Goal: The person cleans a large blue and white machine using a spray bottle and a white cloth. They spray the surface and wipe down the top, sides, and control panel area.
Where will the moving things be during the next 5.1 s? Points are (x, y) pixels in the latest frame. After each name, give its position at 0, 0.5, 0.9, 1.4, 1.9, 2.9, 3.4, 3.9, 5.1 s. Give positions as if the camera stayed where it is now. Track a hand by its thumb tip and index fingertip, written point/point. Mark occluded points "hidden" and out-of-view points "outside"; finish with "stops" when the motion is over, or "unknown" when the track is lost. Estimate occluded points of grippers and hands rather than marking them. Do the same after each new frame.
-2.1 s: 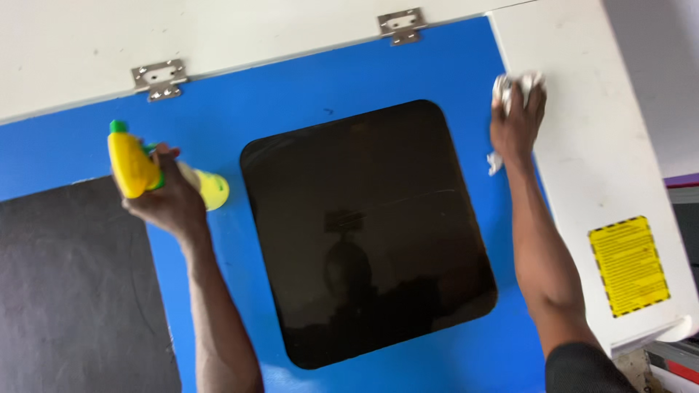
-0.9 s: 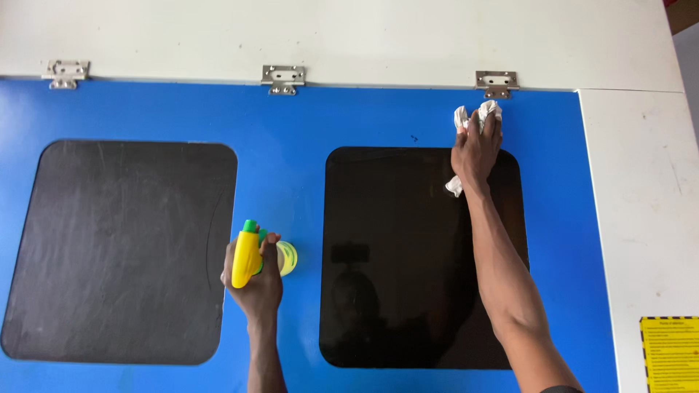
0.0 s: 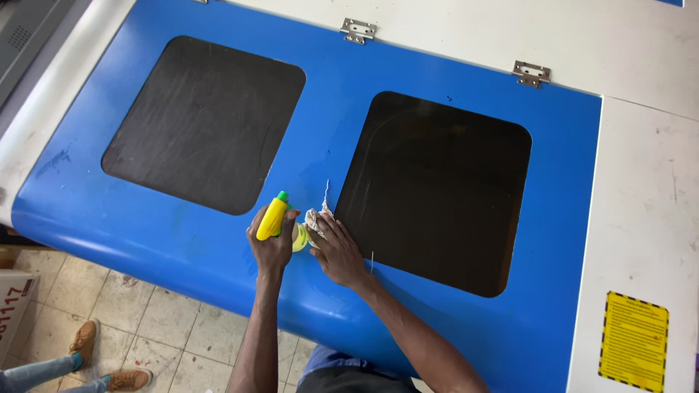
spray bottle with yellow and green trigger: (285, 226) (274, 208) (215, 182) (199, 163) (219, 161) (230, 165) (299, 129) stops
white cloth: (319, 222) (310, 211) (328, 137) (302, 114) (338, 124) (353, 66) (344, 142) (321, 195) (219, 260)
left hand: (297, 212)/(292, 211) (281, 190)/(271, 183) (201, 165)/(199, 155) (178, 131)/(179, 128) (205, 133)/(203, 125) (218, 144)/(216, 131) (302, 110)/(301, 97) (253, 165)/(244, 144) (176, 245)/(172, 228)
right hand: (306, 252)/(305, 229) (294, 238)/(292, 215) (315, 151)/(319, 132) (292, 128)/(295, 115) (329, 133)/(338, 113) (341, 72)/(349, 54) (324, 150)/(336, 134) (307, 201)/(308, 184) (208, 283)/(213, 274)

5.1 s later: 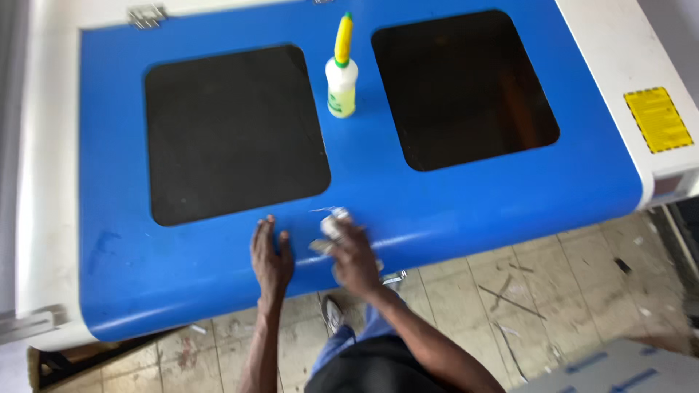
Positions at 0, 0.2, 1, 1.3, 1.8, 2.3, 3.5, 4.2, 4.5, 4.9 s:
white cloth: (334, 228) (472, 186) (408, 178) (512, 132) (411, 111) (515, 140) (498, 123) (363, 184) (384, 152) (369, 160)
left hand: (289, 237)/(277, 223) (294, 233)/(279, 220) (313, 209)/(291, 188) (374, 180)/(348, 159) (369, 173)/(344, 155) (370, 178)/(349, 160) (361, 201)/(347, 182) (368, 205)/(353, 182) (392, 208)/(380, 176) (293, 225)/(278, 201)
right hand: (337, 253)/(336, 243) (450, 185)/(469, 174) (405, 193)/(399, 182) (491, 141)/(503, 121) (393, 136)/(397, 114) (495, 153)/(501, 138) (473, 121)/(492, 101) (364, 190)/(356, 170) (377, 152)/(374, 132) (349, 182)/(360, 155)

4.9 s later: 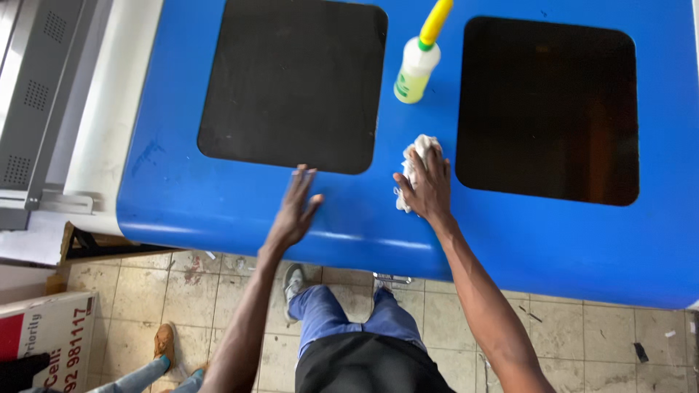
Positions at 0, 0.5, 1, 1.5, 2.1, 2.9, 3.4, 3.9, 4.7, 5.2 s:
white cloth: (418, 162) (272, 141) (273, 182) (360, 156) (336, 136) (322, 89) outside (326, 62) outside (307, 54)
left hand: (322, 202)/(315, 174) (136, 162)/(124, 145) (162, 177)/(154, 157) (172, 145)/(158, 124) (176, 124)/(162, 101) (197, 57)/(186, 40) (189, 50)/(185, 38) (190, 50)/(186, 36) (193, 55)/(188, 43) (196, 53)/(191, 40)
right hand: (390, 177)/(410, 153) (240, 160)/(261, 137) (257, 194)/(266, 174) (342, 138)/(375, 132) (319, 132)/(332, 118) (307, 98)/(311, 79) (204, 11)/outside (304, 80)/(316, 57) outside (279, 64)/(297, 50)

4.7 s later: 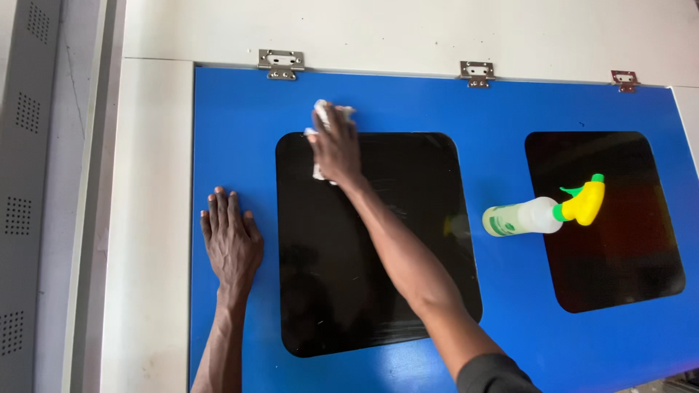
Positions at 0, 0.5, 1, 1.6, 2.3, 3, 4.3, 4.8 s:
white cloth: (327, 126) (389, 195) (338, 167) (459, 207) (452, 227) (477, 297) hidden (419, 73)
left hand: (246, 215)/(234, 198) (249, 211)/(236, 194) (248, 215)/(234, 196) (251, 214)/(237, 192) (292, 302)/(279, 281) (292, 324)/(283, 300) (277, 135)/(244, 113) (265, 110)/(225, 92)
right hand: (305, 133)/(309, 107) (358, 211)/(372, 189) (321, 186)/(322, 160) (447, 221)/(453, 197) (433, 221)/(456, 199) (456, 301)/(461, 288) unknown

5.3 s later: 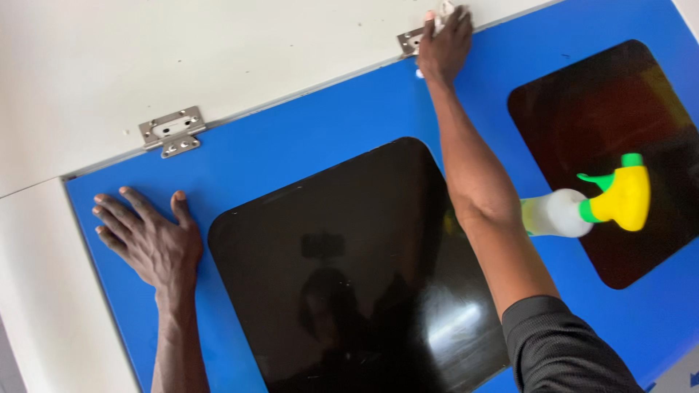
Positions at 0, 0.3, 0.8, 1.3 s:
white cloth: (442, 22) (356, 48) (390, 19) (233, 29)
left hand: (181, 199)/(124, 194) (181, 192)/(133, 177) (182, 161)/(121, 144) (184, 151)/(131, 139)
right hand: (429, 5)/outside (331, 57)/(354, 17) (384, 27)/outside (211, 34)/(212, 3)

